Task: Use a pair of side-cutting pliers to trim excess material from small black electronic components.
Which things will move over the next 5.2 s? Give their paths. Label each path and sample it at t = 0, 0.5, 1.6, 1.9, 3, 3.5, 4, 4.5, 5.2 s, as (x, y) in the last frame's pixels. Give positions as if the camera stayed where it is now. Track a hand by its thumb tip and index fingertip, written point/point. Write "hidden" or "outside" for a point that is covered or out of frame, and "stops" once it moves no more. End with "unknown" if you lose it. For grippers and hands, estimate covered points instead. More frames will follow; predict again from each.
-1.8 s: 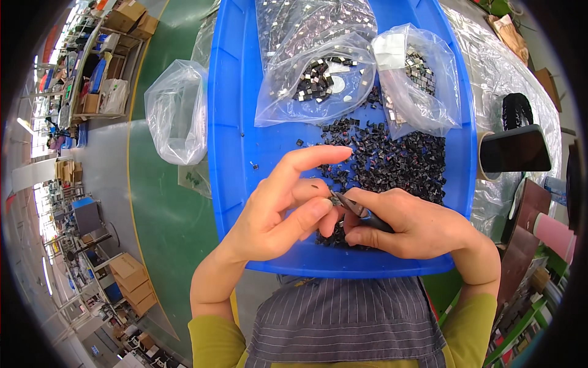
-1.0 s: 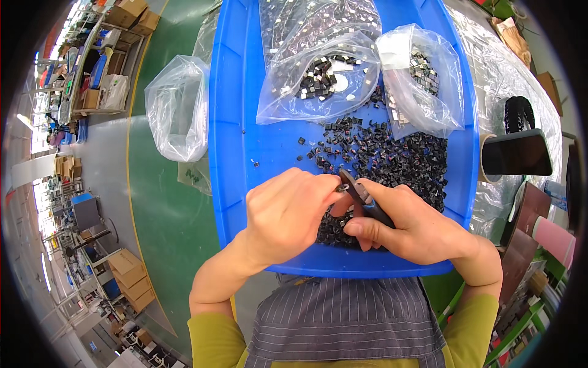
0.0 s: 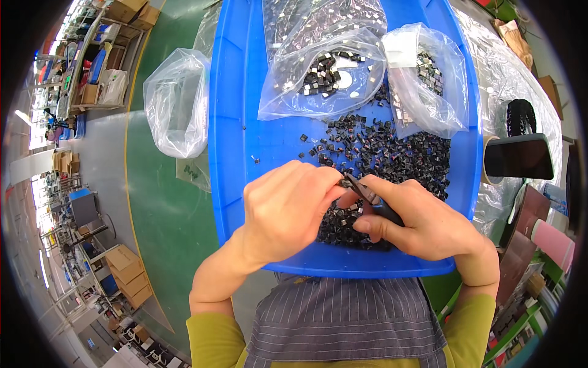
side-cutting pliers with black and blue handles: (373, 199) (357, 200) (372, 192) (371, 190) (367, 190) (360, 193) (348, 199) (369, 210) (417, 231)
small black electronic component: (345, 183) (334, 196) (332, 173) (336, 171) (336, 183) (345, 183) hidden hidden hidden
left hand: (339, 186)/(332, 174) (326, 167)/(342, 159) (322, 174)/(337, 153) (324, 175)/(337, 153) (335, 189)/(341, 160) (332, 179)/(337, 167) (409, 61)/(410, 51) (320, 93)/(327, 84) (322, 150)/(330, 145)
right hand: (358, 224)/(355, 205) (357, 210)/(356, 190) (369, 205)/(358, 177) (372, 203)/(358, 168) (380, 196)/(363, 162) (365, 204)/(369, 186) (363, 210)/(362, 194) (371, 226)/(380, 200) (414, 241)/(418, 220)

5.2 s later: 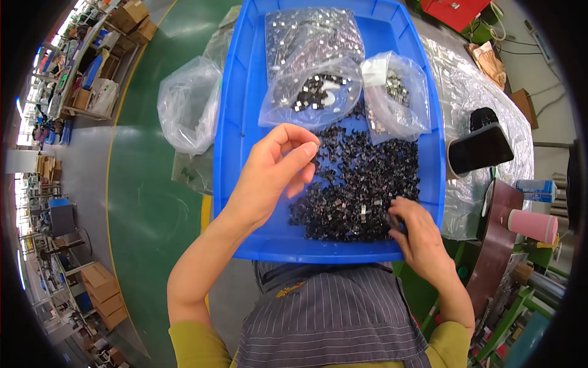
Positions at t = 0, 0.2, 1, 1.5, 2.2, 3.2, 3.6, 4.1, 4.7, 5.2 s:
side-cutting pliers with black and blue handles: (395, 221) (405, 207) (360, 188) (359, 187) (359, 187) (359, 189) (357, 189) (361, 192) (362, 194) (350, 194)
small black electronic component: (317, 147) (318, 166) (333, 172) (332, 173) (333, 173) (334, 177) (333, 178) (337, 181) hidden hidden
left hand: (313, 143)/(318, 141) (312, 158)/(321, 150) (326, 183)/(326, 150) (328, 185)/(329, 150) (327, 182)/(328, 147) (324, 186)/(329, 150) (324, 186)/(331, 152) (327, 188)/(335, 155) (330, 191)/(341, 177) (317, 186)/(316, 169)
right hand: (394, 232)/(395, 210) (397, 215)/(401, 198) (344, 199)/(341, 174) (344, 200)/(338, 170) (342, 198)/(337, 169) (345, 201)/(339, 176) (344, 200)/(339, 174) (346, 203)/(343, 178) (342, 202)/(342, 188) (339, 203)/(343, 200)

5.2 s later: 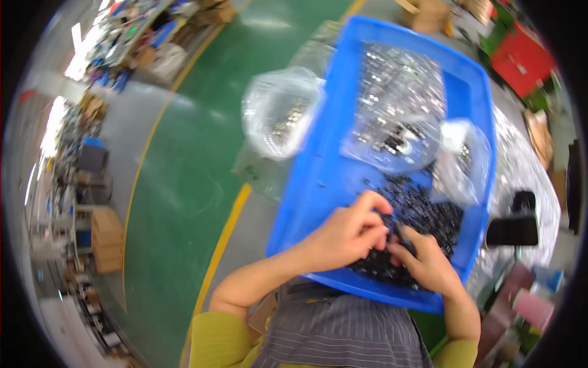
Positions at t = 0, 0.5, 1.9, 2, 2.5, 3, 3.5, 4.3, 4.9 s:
side-cutting pliers with black and blue handles: (402, 241) (399, 244) (395, 249) (395, 248) (399, 248) (398, 252) (400, 255) (404, 249) (408, 236)
small black electronic component: hidden (389, 225) (387, 226) (387, 227) (389, 230) (385, 234) (388, 240) (394, 238) (394, 224)
left hand: (381, 228)/(385, 212) (382, 220)/(382, 213) (382, 225)/(379, 218) (381, 225)/(378, 219) (383, 229)/(384, 221) (378, 236)/(379, 233) (384, 243)/(384, 239) (391, 225)/(404, 217) (391, 225)/(396, 209)
right hand: (391, 246)/(394, 244) (387, 249)/(392, 248) (384, 255)/(387, 249) (383, 256)/(388, 251) (387, 253)/(390, 256) (388, 260)/(393, 256) (387, 265)/(393, 259) (389, 255)/(400, 250) (407, 248)/(411, 226)

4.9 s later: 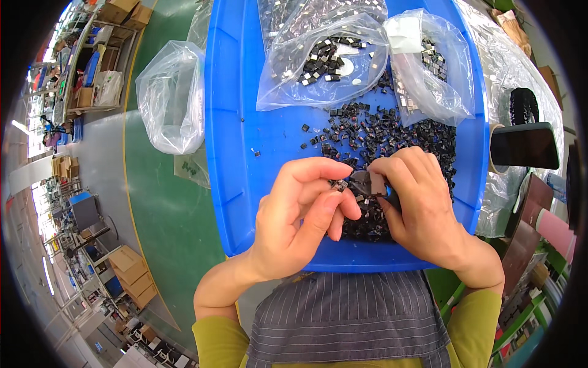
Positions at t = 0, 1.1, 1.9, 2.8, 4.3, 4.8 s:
side-cutting pliers with black and blue handles: (380, 185) (375, 197) (375, 193) (372, 203) (375, 197) (373, 209)
small black electronic component: (340, 186) (338, 197) (339, 192) (337, 198) stops
left hand: (334, 191)/(339, 162) (336, 203)/(340, 176) (338, 199)/(341, 171) (338, 208)/(342, 176) (334, 201)/(343, 178) (326, 198)/(342, 176)
right hand: (384, 199)/(377, 172) (387, 202)/(386, 191) (386, 195)/(385, 184) (386, 213)/(375, 191) (391, 200)/(378, 169) (363, 222)/(370, 204)

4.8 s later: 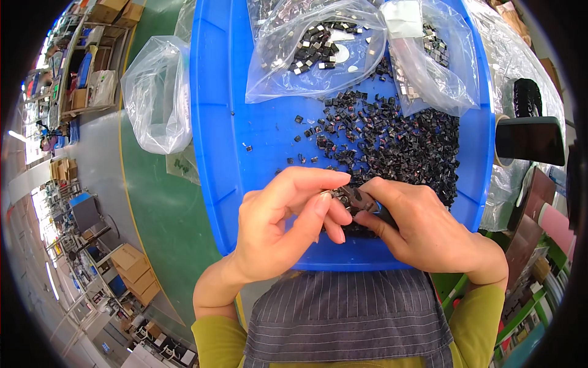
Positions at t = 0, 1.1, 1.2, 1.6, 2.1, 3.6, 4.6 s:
side-cutting pliers with black and blue handles: (373, 206) (375, 208) (375, 209) (372, 215) (373, 218) (376, 205) (392, 190)
small black electronic component: (331, 193) (339, 195) (339, 196) (342, 202) (339, 204) (350, 192) (347, 199)
left hand: (322, 197)/(339, 172) (328, 198)/(337, 153) (332, 199)/(340, 151) (333, 203)/(342, 154) (337, 210)/(336, 158) (338, 194)/(335, 186) (329, 205)/(332, 191)
right hand: (363, 219)/(369, 200) (365, 225)/(362, 211) (364, 228)/(359, 214) (358, 239)/(354, 226) (354, 243)/(358, 246) (354, 229)/(356, 222) (370, 211)/(360, 213)

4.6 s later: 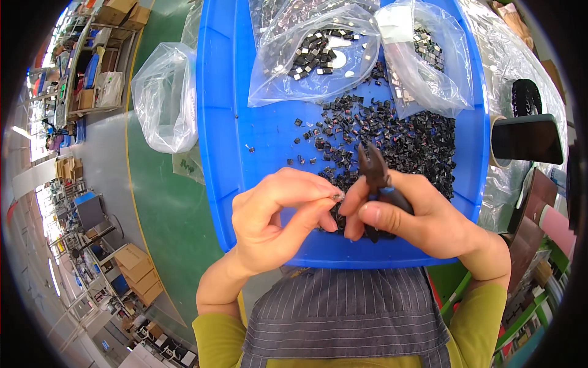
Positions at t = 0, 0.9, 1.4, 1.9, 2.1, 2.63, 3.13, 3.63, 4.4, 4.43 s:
side-cutting pliers with black and blue handles: (382, 189) (378, 190) (379, 197) (381, 203) (388, 184) (386, 180) stops
small black electronic component: hidden hidden hidden hidden (345, 105) (358, 165) stops
left hand: (322, 202)/(324, 188) (328, 200)/(329, 190) (168, 98)/(167, 88) (299, 81)/(301, 77) (338, 117)/(333, 109) (346, 169)/(349, 127) (353, 171)/(359, 132) stops
right hand: (360, 208)/(353, 210) (357, 210)/(353, 210) (360, 216)/(354, 208) (363, 223)/(354, 208) (369, 199)/(365, 180) (366, 191)/(361, 161) unknown

